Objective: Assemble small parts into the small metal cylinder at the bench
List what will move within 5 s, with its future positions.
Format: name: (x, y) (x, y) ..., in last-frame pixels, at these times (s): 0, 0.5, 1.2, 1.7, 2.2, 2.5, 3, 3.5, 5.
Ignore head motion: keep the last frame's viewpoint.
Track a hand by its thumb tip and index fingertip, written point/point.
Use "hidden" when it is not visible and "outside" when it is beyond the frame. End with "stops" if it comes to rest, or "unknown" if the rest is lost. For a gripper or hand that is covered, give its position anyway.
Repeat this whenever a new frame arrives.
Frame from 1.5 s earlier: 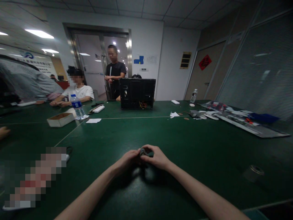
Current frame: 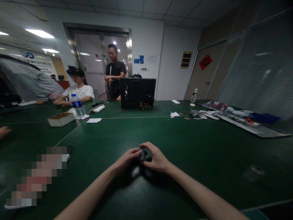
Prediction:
left hand: (142, 152)/(147, 153) (143, 152)/(148, 154) (142, 152)/(145, 153) (144, 153)/(143, 155) (142, 153)/(145, 154) (144, 153)/(142, 155) (142, 152)/(145, 152) (141, 150)/(145, 154) (145, 162)/(145, 159)
right hand: (144, 162)/(140, 148) (144, 164)/(139, 149) (144, 163)/(140, 149) (143, 162)/(140, 150) (144, 163)/(140, 150) (144, 162)/(140, 150) (143, 163)/(140, 148) (142, 164)/(139, 148) (144, 156)/(141, 155)

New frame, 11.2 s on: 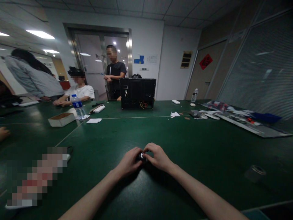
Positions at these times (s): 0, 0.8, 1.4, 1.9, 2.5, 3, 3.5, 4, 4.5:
left hand: (142, 161)/(144, 158) (142, 161)/(143, 158) (144, 161)/(145, 156) (144, 155)/(146, 156) (141, 153)/(148, 156) (141, 151)/(148, 155) (146, 153)/(142, 155) stops
right hand: (144, 155)/(144, 155) (144, 154)/(143, 154) (145, 153)/(142, 153) (143, 164)/(140, 147) (142, 161)/(141, 148) (141, 163)/(140, 148) stops

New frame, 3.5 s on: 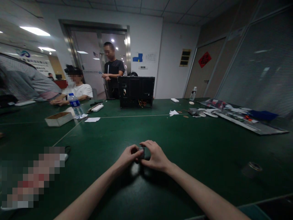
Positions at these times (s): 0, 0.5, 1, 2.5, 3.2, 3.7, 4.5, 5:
left hand: (144, 151)/(140, 154) (140, 151)/(144, 152) (142, 150)/(142, 154) (142, 151)/(144, 154) (144, 156)/(140, 152) (143, 159)/(141, 154) (143, 161)/(142, 154) (141, 155)/(140, 151)
right hand: (141, 160)/(140, 146) (140, 160)/(139, 145) (140, 162)/(139, 148) (141, 162)/(138, 148) (144, 156)/(138, 149) (144, 150)/(143, 150) (147, 156)/(144, 154) (140, 154)/(140, 151)

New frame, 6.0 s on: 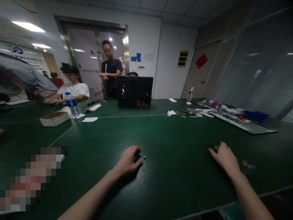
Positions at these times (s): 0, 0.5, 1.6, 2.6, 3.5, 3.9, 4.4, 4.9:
tiny metal part: (145, 157) (146, 157) (144, 147) (143, 145) (143, 146) (143, 146) (143, 146) (145, 155)
right hand: (211, 147)/(221, 143) (150, 159)/(146, 154) (145, 143)/(142, 146) (145, 146)/(144, 144) (145, 146)/(142, 144) (146, 144)/(143, 146) (145, 148)/(142, 145) (147, 156)/(145, 156)

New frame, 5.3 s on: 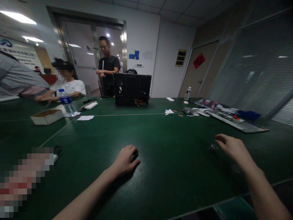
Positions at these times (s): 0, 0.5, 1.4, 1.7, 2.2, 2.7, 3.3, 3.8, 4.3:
larger metal cylinder: (237, 169) hidden hidden (237, 163) (147, 156) (137, 158) (135, 156) stops
left hand: (140, 160)/(138, 155) (140, 160)/(138, 155) (140, 160)/(138, 155) (140, 160)/(138, 155) (139, 167)/(139, 153) (136, 169)/(140, 150) (139, 168)/(139, 155) (138, 164)/(139, 152) (139, 153)/(137, 157)
right hand: (215, 141)/(212, 139) (218, 145)/(215, 144) (222, 151)/(224, 147) (232, 162)/(231, 157) (150, 162)/(142, 147) (138, 168)/(133, 152) (136, 162)/(135, 149) (138, 171)/(134, 148) (138, 165)/(137, 148)

